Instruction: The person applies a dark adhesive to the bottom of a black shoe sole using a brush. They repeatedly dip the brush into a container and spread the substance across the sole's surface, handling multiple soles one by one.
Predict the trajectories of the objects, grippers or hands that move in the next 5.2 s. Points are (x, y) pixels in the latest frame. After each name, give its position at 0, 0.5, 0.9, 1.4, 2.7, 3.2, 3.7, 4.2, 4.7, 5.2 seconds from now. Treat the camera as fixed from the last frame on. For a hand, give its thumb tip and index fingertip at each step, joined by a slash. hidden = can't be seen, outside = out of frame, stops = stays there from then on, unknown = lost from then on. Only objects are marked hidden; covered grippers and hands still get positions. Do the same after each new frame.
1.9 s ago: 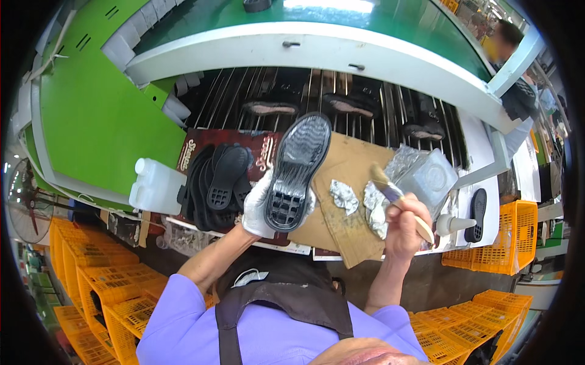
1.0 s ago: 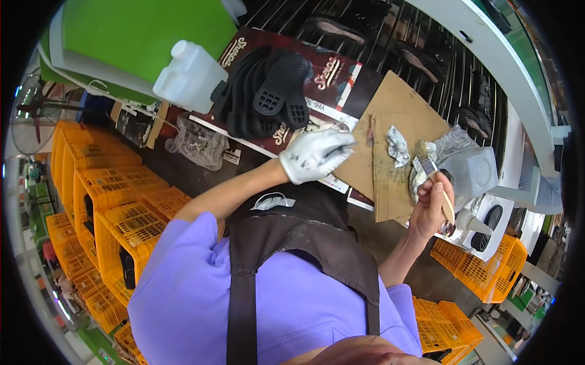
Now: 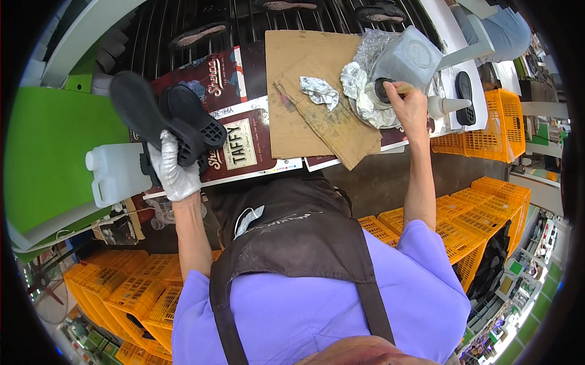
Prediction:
wooden-handled paintbrush: (399, 89) (417, 99) (412, 110) (412, 115) (317, 117) (339, 108) (297, 129) (287, 133) (284, 129) (284, 116)
black rubber shoe sole: (154, 119) (225, 100) (269, 95) (256, 97) (262, 114) (260, 113) (268, 117) (277, 120) (281, 131) (284, 147)
left hand: (167, 138)/(155, 121) (201, 115)/(232, 97) (254, 112)/(279, 96) (302, 116)/(278, 82) (304, 121)/(274, 86) (307, 117)/(285, 82) (302, 129)/(276, 90) (302, 134)/(293, 103) (310, 159)/(312, 144) (298, 184)/(309, 152)
right hand: (388, 84)/(392, 85) (410, 91)/(409, 90) (409, 102)/(405, 106) (422, 112)/(414, 107) (316, 123)/(311, 106) (333, 110)/(334, 97) (294, 131)/(288, 115) (288, 130)/(277, 121) (281, 130)/(272, 122) (280, 120)/(271, 115)

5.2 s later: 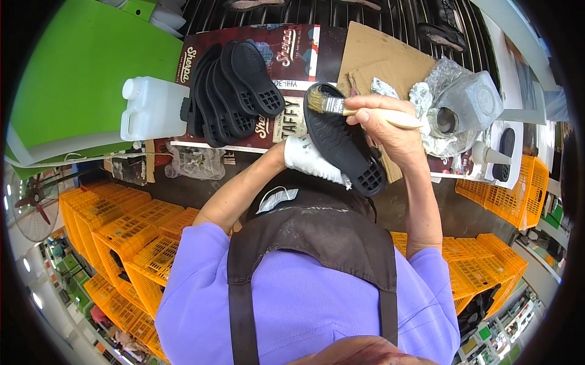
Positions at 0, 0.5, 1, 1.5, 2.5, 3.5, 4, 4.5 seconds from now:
wooden-handled paintbrush: (362, 111) (363, 101) (360, 104) (350, 116) (342, 137) (340, 138) (343, 141) (399, 110)
black rubber shoe sole: (343, 140) (334, 138) (323, 132) (315, 124) (305, 106) (318, 140) (326, 153) (290, 99)
left hand: (343, 180)/(363, 154) (335, 172)/(346, 157) (314, 147)/(331, 134) (289, 121)/(319, 126) (288, 98)/(311, 91) (314, 118)/(334, 134) (312, 138)/(327, 144) (303, 115)/(317, 90)
right hand: (359, 114)/(349, 105) (360, 99)/(351, 93) (356, 101)/(348, 96) (348, 113)/(337, 108) (344, 132)/(331, 128) (343, 138)/(329, 130) (351, 150)/(337, 141) (415, 122)/(397, 109)

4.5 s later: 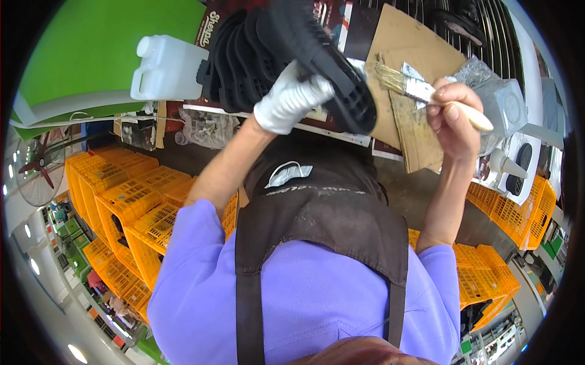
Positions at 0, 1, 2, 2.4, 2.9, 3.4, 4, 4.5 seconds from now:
wooden-handled paintbrush: (435, 96) (359, 112) (361, 85) (398, 72) (344, 119) (376, 76) (338, 146) (377, 45)
black rubber shoe sole: (322, 64) (331, 91) (339, 122) (321, 88) (320, 89) (323, 96) (311, 82) (320, 91)
left hand: (335, 82)/(351, 61) (356, 126)/(365, 104) (337, 167)/(366, 134) (290, 64)/(337, 79) (277, 65)/(328, 73) (297, 78)/(334, 82) (283, 66)/(320, 67) (302, 86)/(322, 72)
right hand: (451, 112)/(433, 95) (351, 108)/(342, 99) (353, 93)/(345, 86) (389, 76)/(383, 66) (343, 136)/(328, 127) (364, 76)/(363, 65) (326, 154)/(319, 144) (360, 41)/(358, 42)

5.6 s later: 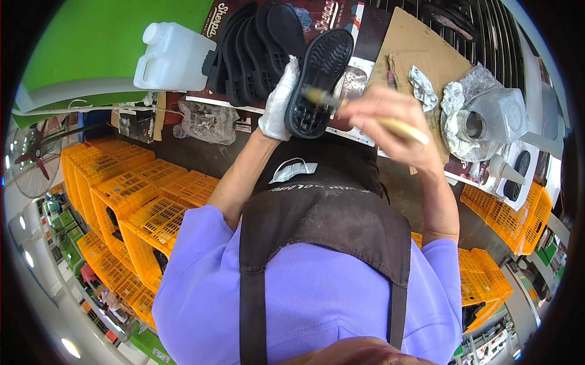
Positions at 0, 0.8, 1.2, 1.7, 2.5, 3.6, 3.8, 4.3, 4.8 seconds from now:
wooden-handled paintbrush: (364, 114) (365, 100) (417, 89) (388, 89) (377, 114) (389, 107) (384, 95) (397, 98) (398, 91)
black rubber shoe sole: (318, 83) (314, 68) (262, 68) (302, 107) (306, 101) (286, 66) (295, 70) (277, 65) (292, 119)
left hand: (289, 63)/(328, 67) (293, 62)/(311, 49) (326, 80)/(318, 46) (316, 78)/(309, 55) (310, 74)/(312, 58) (330, 114)/(318, 60) (333, 120)/(327, 75) (324, 104)/(316, 60) (316, 109)/(306, 63)
right hand: (357, 120)/(348, 112) (352, 97)/(350, 93) (416, 83)/(401, 82) (367, 75)/(369, 76) (353, 105)/(356, 106) (383, 123)/(374, 110) (372, 105)/(364, 94) (384, 102)/(379, 94) (373, 81)/(374, 86)

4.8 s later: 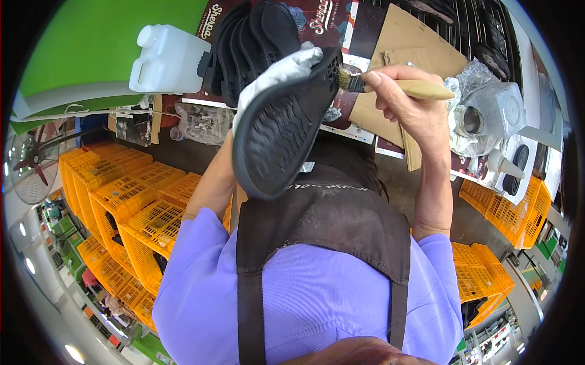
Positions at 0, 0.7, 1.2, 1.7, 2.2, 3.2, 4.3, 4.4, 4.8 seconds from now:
wooden-handled paintbrush: (395, 87) (420, 87) (375, 108) (398, 84) (391, 81) (375, 97) (465, 144) (464, 147) (441, 126)
black rubber shoe sole: (288, 119) (290, 61) (316, 105) (315, 104) (319, 103) (324, 94) hidden hidden hidden
left hand: (312, 107)/(300, 61) (306, 88)/(303, 53) (278, 66)/(328, 89) (277, 70)/(320, 81) (302, 87)/(327, 71) (296, 83)/(324, 80) unknown
right hand: (369, 77)/(370, 83) (433, 80)/(409, 81) (368, 126)/(361, 113) (391, 85)/(389, 74) (380, 68)/(374, 79) (359, 94)/(354, 93) (470, 141)/(462, 130) (463, 143)/(456, 131) (447, 124)/(439, 114)

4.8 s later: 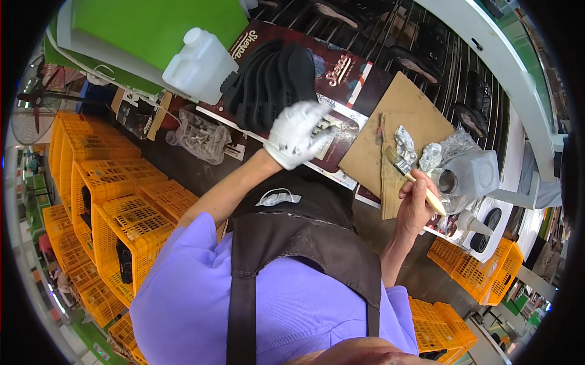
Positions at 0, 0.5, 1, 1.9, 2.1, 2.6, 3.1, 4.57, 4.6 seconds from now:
wooden-handled paintbrush: (416, 181) (436, 197) (452, 192) (457, 206) (455, 202) (462, 207) (431, 184) (381, 162) (379, 161)
black rubber shoe sole: (302, 78) (310, 81) (300, 81) (355, 114) (364, 117) (360, 111) (355, 117) (356, 127) (355, 128)
left hand: (331, 135)/(329, 107) (306, 118)/(320, 96) (275, 73)/(279, 68) (316, 95)/(347, 113) (330, 100)/(361, 119) (369, 144)/(371, 104) (370, 149)/(375, 117) (368, 143)/(373, 118) (366, 142)/(372, 118)
right hand: (421, 180)/(416, 171) (435, 190)/(433, 185) (448, 184)/(449, 184) (458, 197)/(454, 199) (452, 198)/(453, 195) (461, 209)/(460, 203) (439, 189)/(437, 174) (370, 159)/(386, 149) (365, 160)/(381, 149)

